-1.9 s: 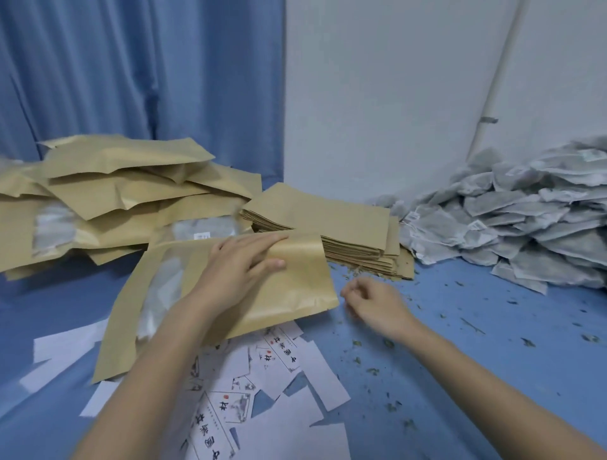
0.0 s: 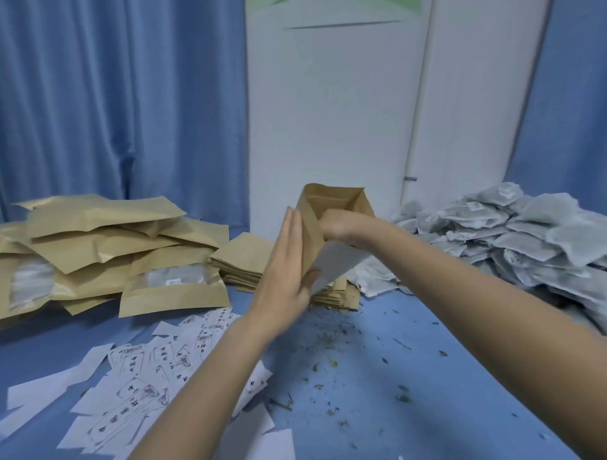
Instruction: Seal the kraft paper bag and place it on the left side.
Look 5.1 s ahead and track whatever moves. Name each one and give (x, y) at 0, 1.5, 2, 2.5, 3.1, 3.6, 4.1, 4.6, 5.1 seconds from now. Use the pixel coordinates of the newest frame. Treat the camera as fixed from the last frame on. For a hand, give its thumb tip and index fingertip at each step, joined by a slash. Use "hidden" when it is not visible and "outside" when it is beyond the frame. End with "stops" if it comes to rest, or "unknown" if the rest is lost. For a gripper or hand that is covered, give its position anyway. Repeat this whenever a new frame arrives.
kraft paper bag with window: (330, 237) (393, 294) (388, 296) (397, 291) (396, 294) (394, 298) (373, 297) (372, 290) (360, 278)
left hand: (313, 269)/(298, 211) (346, 202)/(355, 219) (342, 198)/(330, 222) (344, 195)/(339, 203) (335, 202)/(339, 224) (320, 208)/(330, 214) (298, 208)/(305, 222) (322, 225)/(309, 218) (327, 276)/(323, 267)
right hand: (302, 230)/(306, 243) (363, 206)/(365, 199) (349, 212)/(363, 209) (345, 207)/(358, 208) (363, 217)/(396, 212) (387, 213)/(410, 213) (417, 215)/(443, 213) (385, 212)/(389, 209) (405, 280)/(395, 277)

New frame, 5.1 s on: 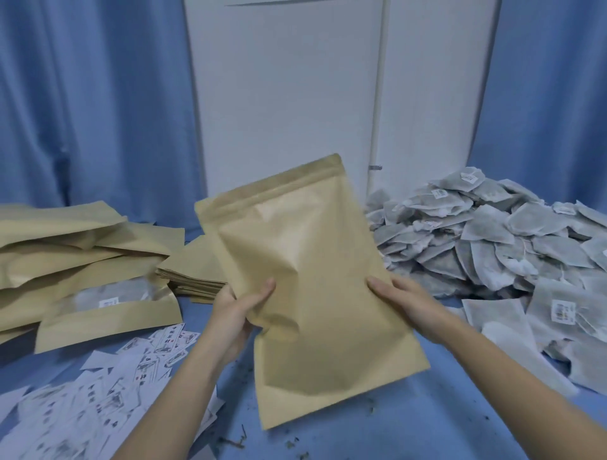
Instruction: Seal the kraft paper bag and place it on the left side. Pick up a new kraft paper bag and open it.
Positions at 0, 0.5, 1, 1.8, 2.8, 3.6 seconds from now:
kraft paper bag with window: (311, 289) (139, 197) outside outside hidden hidden
kraft paper bag with window: (194, 261) (194, 261) (194, 261) (208, 258) (253, 348) (232, 375)
left hand: (275, 288)/(275, 275) (93, 258)/(154, 253) (168, 256)/(179, 266) (220, 278)/(218, 271) (289, 373)/(269, 304) (263, 277)/(280, 299)
right hand: (364, 285)/(355, 280) (192, 211)/(185, 215) (194, 254)/(209, 245) (238, 308)/(234, 289) (316, 302)/(316, 306) (284, 297)/(278, 299)

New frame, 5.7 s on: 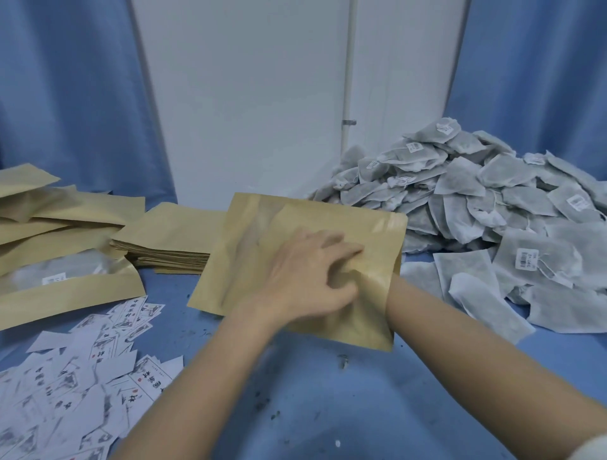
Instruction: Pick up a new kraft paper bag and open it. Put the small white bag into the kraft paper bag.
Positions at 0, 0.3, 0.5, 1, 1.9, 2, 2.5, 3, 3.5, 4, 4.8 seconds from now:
kraft paper bag with window: (303, 266) (325, 270) (340, 283) (337, 283) (344, 277) (343, 276) (370, 275) (346, 275) (338, 273) (369, 271) (340, 278)
small white sachet: (489, 307) (489, 307) (489, 307) (482, 281) hidden hidden hidden hidden hidden hidden hidden
small white sachet: (465, 265) (465, 265) hidden hidden (453, 284) (459, 279) hidden hidden hidden hidden hidden
small white sachet: (420, 279) (420, 279) (420, 279) (420, 279) (420, 279) (420, 279) (428, 282) (437, 286) hidden hidden hidden
small white sachet: hidden hidden hidden hidden hidden hidden hidden (461, 261) (437, 275) hidden hidden
small white sachet with tag: hidden hidden hidden hidden hidden hidden hidden hidden hidden (489, 273) (452, 258)
left hand: (360, 281)/(365, 244) (380, 285)/(387, 238) (387, 288)/(396, 252) (389, 282)/(387, 250) (394, 276)/(390, 246) (394, 276)/(390, 245) (419, 280)/(417, 244) (399, 265)/(396, 240) (391, 260)/(388, 237) (416, 272)/(417, 245) (393, 267)/(391, 244)

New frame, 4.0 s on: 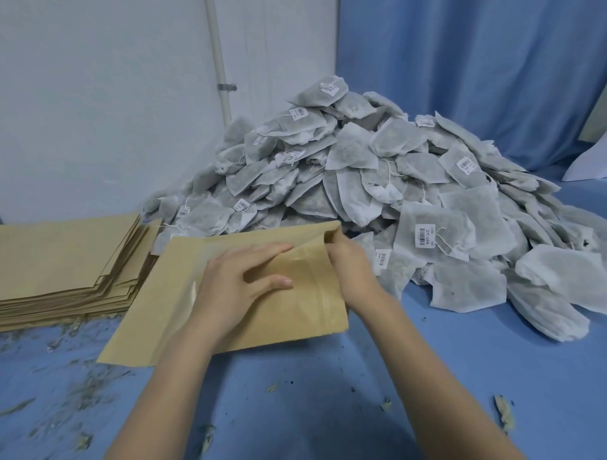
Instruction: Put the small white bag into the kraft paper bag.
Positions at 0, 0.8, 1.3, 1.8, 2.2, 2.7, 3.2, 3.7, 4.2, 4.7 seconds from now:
kraft paper bag with window: (232, 292) (200, 306) (234, 301) (214, 308) (246, 301) (265, 291) outside outside hidden hidden
small white sachet with tag: (384, 264) (346, 248) hidden hidden hidden hidden hidden hidden hidden hidden
small white sachet with tag: hidden hidden (384, 261) (369, 262) hidden hidden hidden hidden hidden hidden
left hand: (296, 282)/(295, 243) (275, 275)/(270, 244) (304, 285)/(306, 249) (292, 281)/(289, 248) (314, 279)/(315, 252) (324, 272)/(326, 230) (130, 365)/(147, 277) unknown
right hand: (313, 256)/(307, 266) (360, 251)/(372, 231) (320, 296)/(306, 295) (377, 279)/(380, 248) (333, 287)/(327, 280) (302, 263)/(316, 242) (130, 308)/(122, 310) outside outside outside

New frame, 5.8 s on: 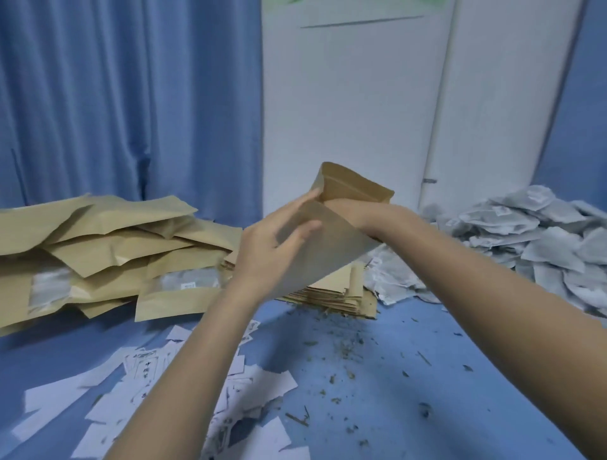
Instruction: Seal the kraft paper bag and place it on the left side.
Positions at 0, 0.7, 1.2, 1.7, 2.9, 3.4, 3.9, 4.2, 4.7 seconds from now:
kraft paper bag with window: (318, 232) (411, 293) (441, 291) (419, 294) (399, 286) (399, 290) (380, 273) (306, 272) outside
left hand: (325, 221)/(325, 191) (329, 192)/(336, 193) (357, 206)/(354, 207) (341, 208)/(346, 217) (324, 205)/(301, 231) (343, 263)/(329, 247) (338, 269)/(329, 268) (230, 270)/(261, 274) (125, 271)/(155, 270)
right hand: (306, 225)/(300, 229) (398, 224)/(444, 199) (365, 220)/(384, 212) (358, 212)/(365, 212) (414, 218)/(433, 217) (423, 208)/(440, 214) (413, 290)/(401, 283) (347, 280)/(341, 266) (129, 256)/(146, 252)

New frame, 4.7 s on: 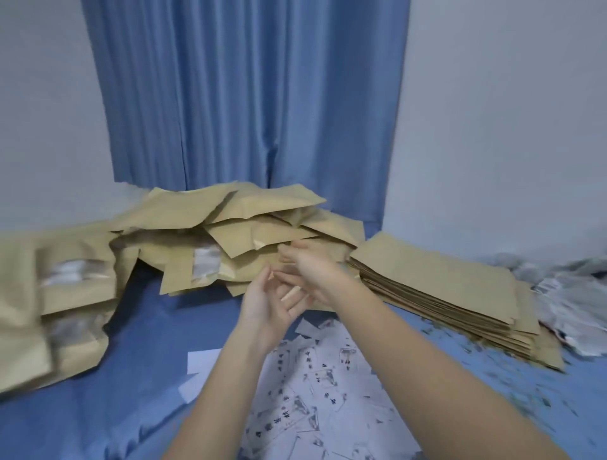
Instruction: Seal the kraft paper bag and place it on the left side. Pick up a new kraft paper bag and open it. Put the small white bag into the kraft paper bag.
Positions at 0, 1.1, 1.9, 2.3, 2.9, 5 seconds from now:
kraft paper bag with window: (436, 277) (482, 275) outside outside outside outside
left hand: (272, 261)/(297, 263) (433, 289)/(430, 272) (382, 350)/(438, 297) outside/(539, 280) (533, 310)/(560, 347) outside
right hand: (276, 246)/(287, 243) (457, 320)/(452, 302) outside (566, 315)/(558, 317) (559, 331)/(544, 336) outside

